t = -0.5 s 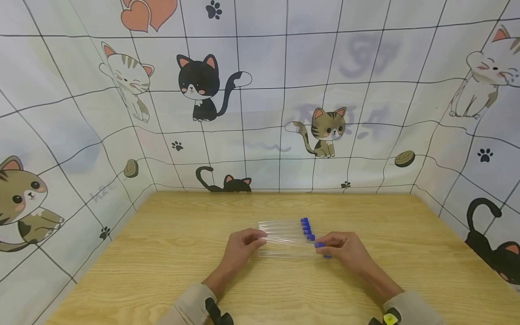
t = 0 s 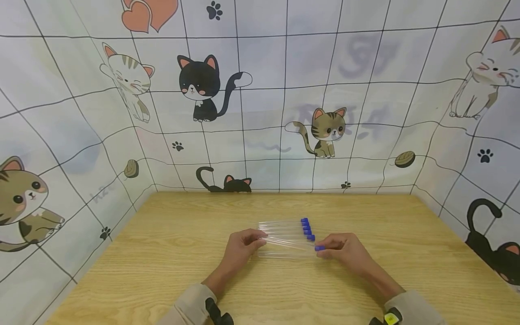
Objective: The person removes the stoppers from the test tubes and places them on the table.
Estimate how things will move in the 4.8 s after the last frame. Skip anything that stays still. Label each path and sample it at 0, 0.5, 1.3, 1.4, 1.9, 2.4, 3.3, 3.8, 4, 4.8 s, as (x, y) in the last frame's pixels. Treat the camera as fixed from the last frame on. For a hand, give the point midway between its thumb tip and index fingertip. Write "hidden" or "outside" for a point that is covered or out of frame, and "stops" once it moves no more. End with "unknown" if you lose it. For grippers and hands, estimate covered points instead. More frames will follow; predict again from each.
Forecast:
clear test tube: (289, 243) (290, 240) (291, 239) (291, 239) (289, 240) (288, 242) (288, 241) (290, 241) (289, 240) (284, 234)
blue stopper: (319, 247) (321, 240) (322, 237) (322, 237) (319, 241) (318, 248) (319, 245) (321, 243) (320, 241) (327, 235)
right hand: (321, 251) (322, 243) (323, 239) (324, 239) (321, 245) (322, 251) (321, 249) (323, 246) (322, 244) unknown

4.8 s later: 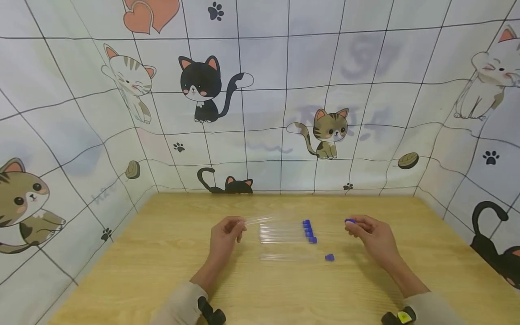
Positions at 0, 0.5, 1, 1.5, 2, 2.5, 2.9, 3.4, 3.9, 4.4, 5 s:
clear test tube: (285, 236) (282, 232) (284, 244) (287, 246) (289, 250) stops
blue stopper: (329, 237) (333, 234) (327, 243) (325, 245) (324, 248) stops

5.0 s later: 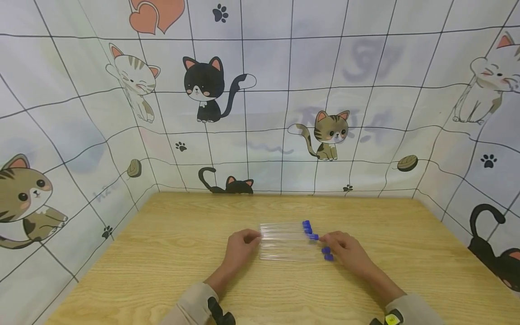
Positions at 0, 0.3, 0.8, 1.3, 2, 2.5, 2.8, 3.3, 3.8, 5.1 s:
blue stopper: (314, 237) (316, 233) (318, 232) (320, 235) (322, 237) (323, 237) (323, 235) (325, 235) (321, 242) (322, 243)
left hand: (263, 237) (265, 235) (266, 235) (269, 237) stops

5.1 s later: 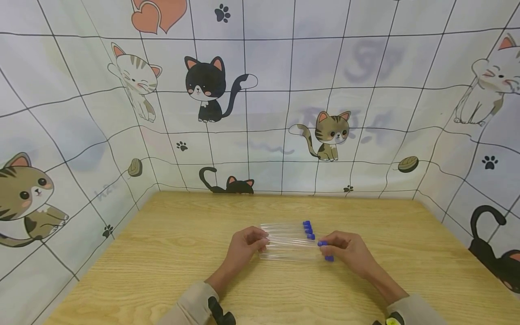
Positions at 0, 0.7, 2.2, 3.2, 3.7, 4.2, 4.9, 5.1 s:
clear test tube: (292, 241) (294, 240) (293, 239) (292, 239) (292, 240) (292, 240) (279, 223) (264, 218)
blue stopper: (323, 244) (324, 239) (324, 237) (322, 240) (321, 242) (322, 242) (340, 229) (345, 226)
left hand: (271, 239) (272, 241) (272, 241) (272, 239) (271, 239) (272, 239) (259, 228) (249, 223)

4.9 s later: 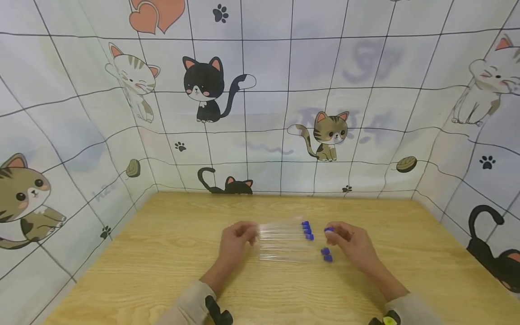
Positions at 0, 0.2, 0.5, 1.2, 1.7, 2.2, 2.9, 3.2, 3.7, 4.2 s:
clear test tube: (278, 224) (263, 218) (279, 232) (284, 241) (286, 244) stops
blue stopper: (339, 229) (344, 226) (329, 236) (323, 242) stops
left hand: (258, 229) (248, 223) (259, 231) (263, 238) (264, 241) (264, 241) (261, 236) stops

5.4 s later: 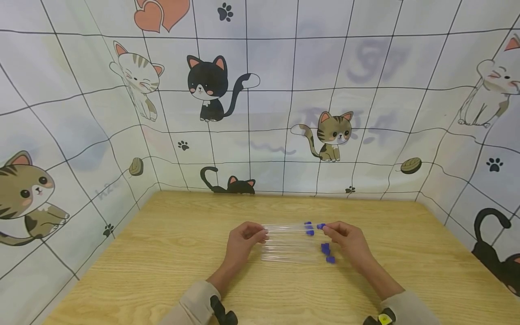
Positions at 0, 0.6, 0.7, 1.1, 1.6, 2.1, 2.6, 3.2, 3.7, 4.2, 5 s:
blue stopper: (321, 227) (321, 227) (321, 227) (319, 232) (321, 229) (321, 229) (317, 233) (317, 238) (318, 239) (320, 234) (321, 235)
right hand: (328, 230) (327, 227) (326, 227) (320, 233) (323, 231) (324, 230) (321, 235) (320, 241) (321, 241) stops

